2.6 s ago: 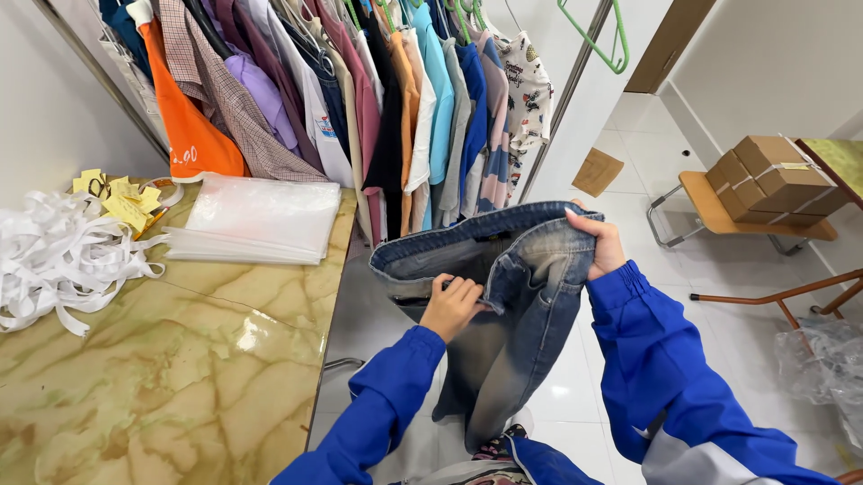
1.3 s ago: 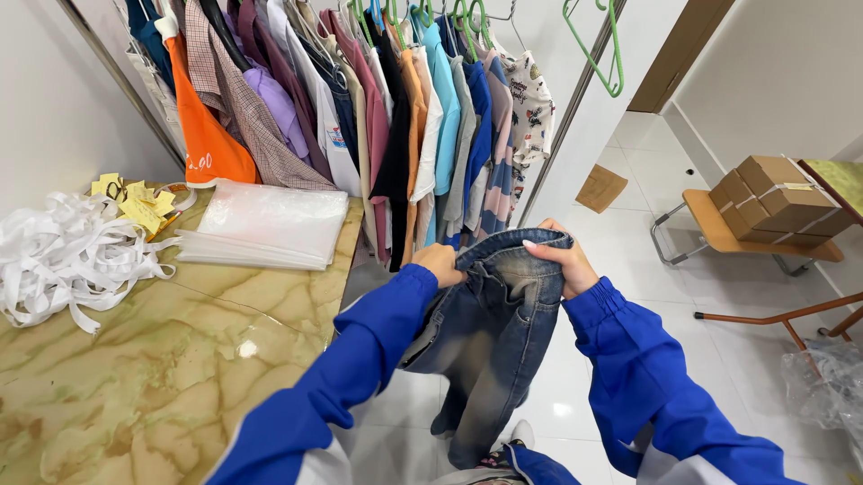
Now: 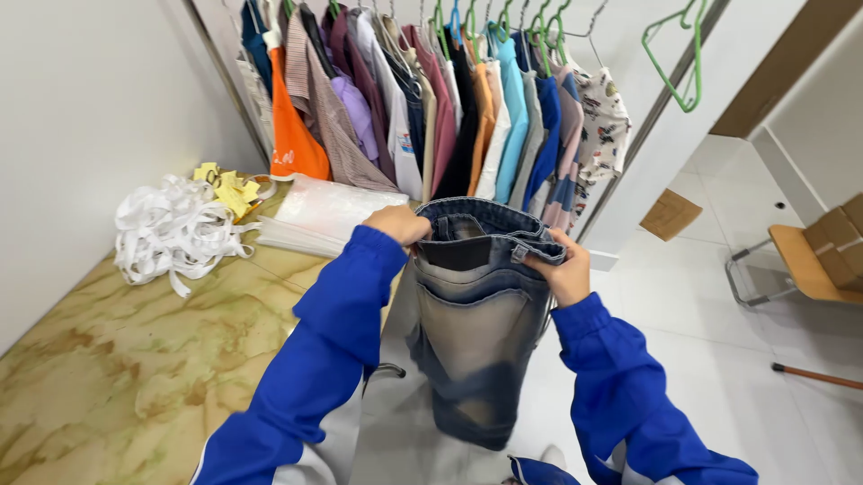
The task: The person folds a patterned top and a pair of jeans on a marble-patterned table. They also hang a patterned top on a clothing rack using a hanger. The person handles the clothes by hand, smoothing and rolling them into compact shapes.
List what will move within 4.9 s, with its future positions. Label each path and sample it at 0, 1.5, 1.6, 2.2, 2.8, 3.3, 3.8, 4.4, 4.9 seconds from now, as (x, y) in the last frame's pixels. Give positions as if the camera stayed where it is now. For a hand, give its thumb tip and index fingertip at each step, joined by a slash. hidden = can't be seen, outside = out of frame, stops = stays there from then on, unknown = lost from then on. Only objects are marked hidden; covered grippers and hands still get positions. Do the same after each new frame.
faded blue jeans: (475, 317) (277, 405) (266, 404) (222, 383) (255, 396) (248, 396) (266, 401) (287, 412) (285, 409)
left hand: (426, 230)/(410, 233) (182, 392)/(168, 403) (168, 396)/(158, 405) (90, 369)/(78, 375) (144, 397)/(124, 395) (158, 418)/(158, 402) (168, 443)/(181, 405) (195, 440)/(163, 413) (213, 429)/(201, 409)
right hand: (516, 261)/(533, 235) (234, 337)/(247, 319) (228, 336)/(240, 320) (157, 310)/(164, 296) (176, 340)/(156, 327) (213, 316)/(197, 342) (229, 372)/(187, 363) (240, 359)/(203, 359) (278, 368)/(245, 363)

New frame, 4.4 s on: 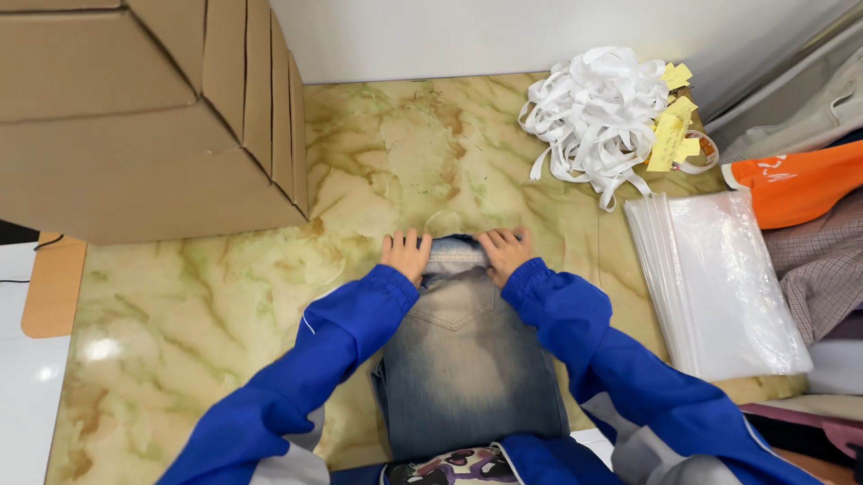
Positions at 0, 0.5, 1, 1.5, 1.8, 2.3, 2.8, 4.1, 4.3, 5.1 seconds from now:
faded blue jeans: (467, 348) (473, 363) (475, 361) (477, 365) (481, 359) (478, 314) (478, 335) (484, 364) (481, 351) (480, 328)
left hand: (414, 273)/(425, 240) (433, 309)/(445, 291) (434, 362)/(444, 336) (443, 334)/(428, 289) (449, 321)/(437, 275) (440, 239)/(429, 191) (438, 266)/(442, 255) (459, 354)/(454, 313) (452, 328)/(451, 286) (447, 317)/(463, 294)
right hand: (491, 269)/(479, 241) (501, 319)/(493, 289) (496, 321)/(479, 276) (495, 323)/(492, 292) (508, 305)/(509, 277) (503, 226)/(503, 208) (506, 288)/(495, 252) (519, 336)/(501, 306) (519, 320)/(504, 293) (505, 288)/(471, 229)

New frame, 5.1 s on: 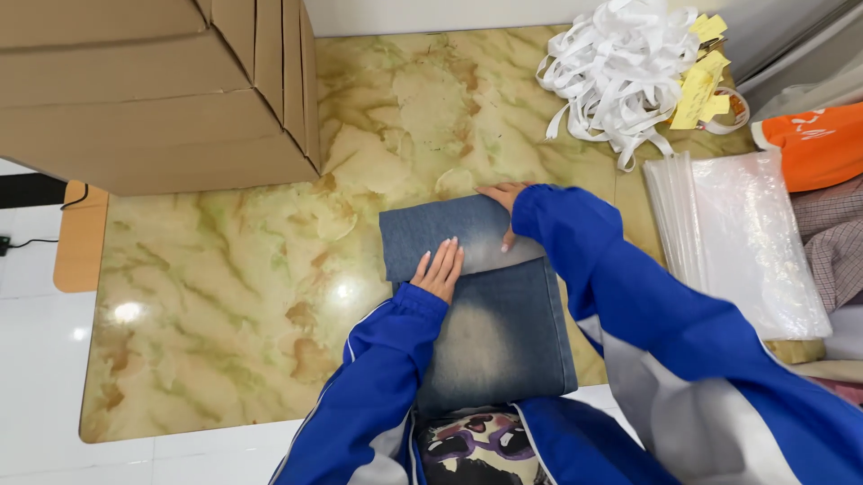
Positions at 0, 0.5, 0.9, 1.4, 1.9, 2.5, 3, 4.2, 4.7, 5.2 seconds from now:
faded blue jeans: (480, 286) (479, 306) (486, 309) (484, 237) (476, 229) (477, 208) (480, 216) (484, 254) (477, 268) (449, 254)
left hand: (447, 272)/(462, 249) (453, 294)/(446, 235) (459, 305)/(459, 258) (449, 189)/(458, 139) (436, 200)/(456, 175) (447, 158)/(460, 123) (450, 210)/(463, 183) (443, 244)/(462, 193) (442, 277)/(463, 265) (430, 267)/(406, 240)
right hand: (507, 248)/(474, 189) (501, 281)/(495, 237) (522, 299)/(507, 262) (530, 186)/(517, 160) (519, 229)/(530, 170) (509, 251)/(535, 217) (529, 179)/(550, 127) (501, 241)/(496, 167) (488, 291)/(491, 240) (489, 263)/(507, 218)

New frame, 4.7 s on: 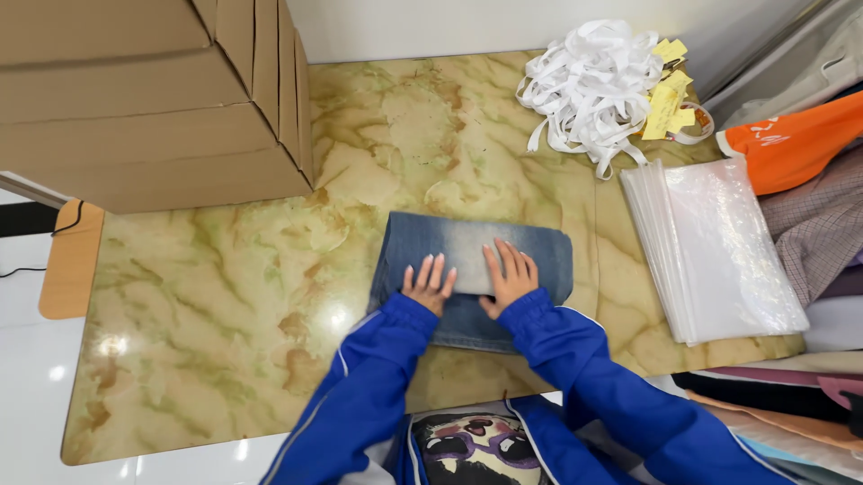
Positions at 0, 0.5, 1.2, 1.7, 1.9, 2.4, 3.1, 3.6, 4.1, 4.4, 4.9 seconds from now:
faded blue jeans: (472, 272) (445, 262) (425, 271) (401, 196) (376, 145) (358, 98) (349, 104) stops
left hand: (438, 285)/(458, 271) (426, 277)/(402, 251) (416, 258)/(371, 275) (402, 210)/(358, 199) (414, 195)/(398, 182) (401, 174)/(380, 139) (420, 161)/(412, 147) (523, 175)/(533, 175) outside outside outside
right hand: (484, 298)/(484, 246) (483, 271)/(499, 228) (447, 295)/(472, 254) (416, 234)/(447, 204) (399, 185)/(425, 165) (440, 153)/(441, 160) (547, 235)/(553, 229) (698, 324)/(713, 312) outside outside outside

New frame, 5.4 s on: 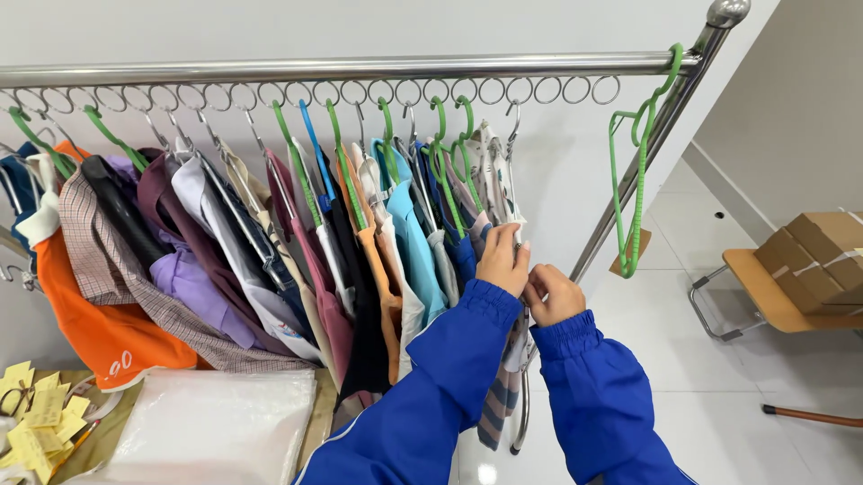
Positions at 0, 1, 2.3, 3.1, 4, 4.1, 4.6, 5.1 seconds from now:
white patterned top: (512, 256) (513, 342) outside outside outside outside outside outside
left hand: (526, 245)/(520, 228) (526, 374)/(518, 367) (495, 457)/(453, 424) outside outside outside outside outside
right hand: (525, 285)/(531, 291) (522, 414)/(534, 409) outside/(494, 448) outside (417, 464)/(402, 474) (418, 451)/(401, 456) outside outside

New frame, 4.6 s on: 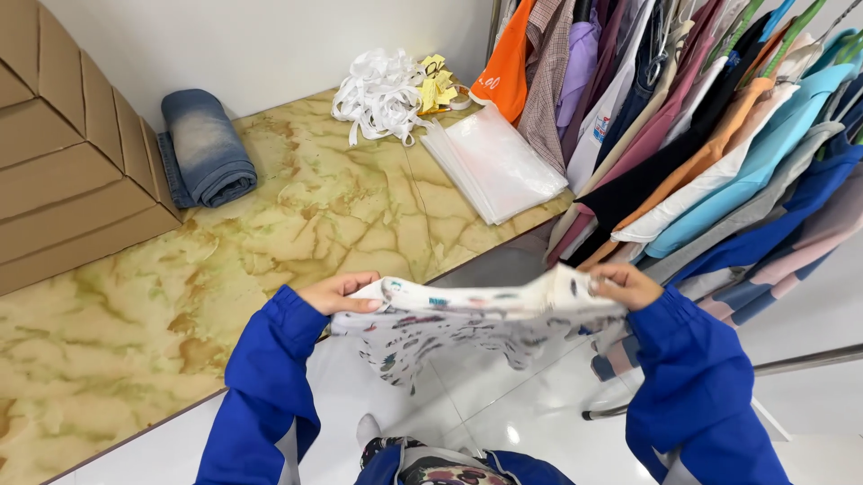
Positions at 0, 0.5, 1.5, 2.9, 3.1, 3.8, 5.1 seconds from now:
white patterned top: (472, 321) (478, 340) (547, 348) (496, 303) (466, 305) (353, 287) (336, 279)
left hand: (385, 306)/(385, 299) (488, 279)/(486, 286) (531, 312)/(516, 303) (465, 254)/(464, 246) (423, 267)/(418, 257) (294, 264)/(293, 254) (279, 244)/(275, 228)
right hand: (588, 290)/(581, 290) (485, 285)/(483, 272) (579, 325)/(561, 286) (553, 290)/(548, 274) (512, 285)/(505, 273) (395, 236)/(390, 230) (335, 217)/(332, 205)

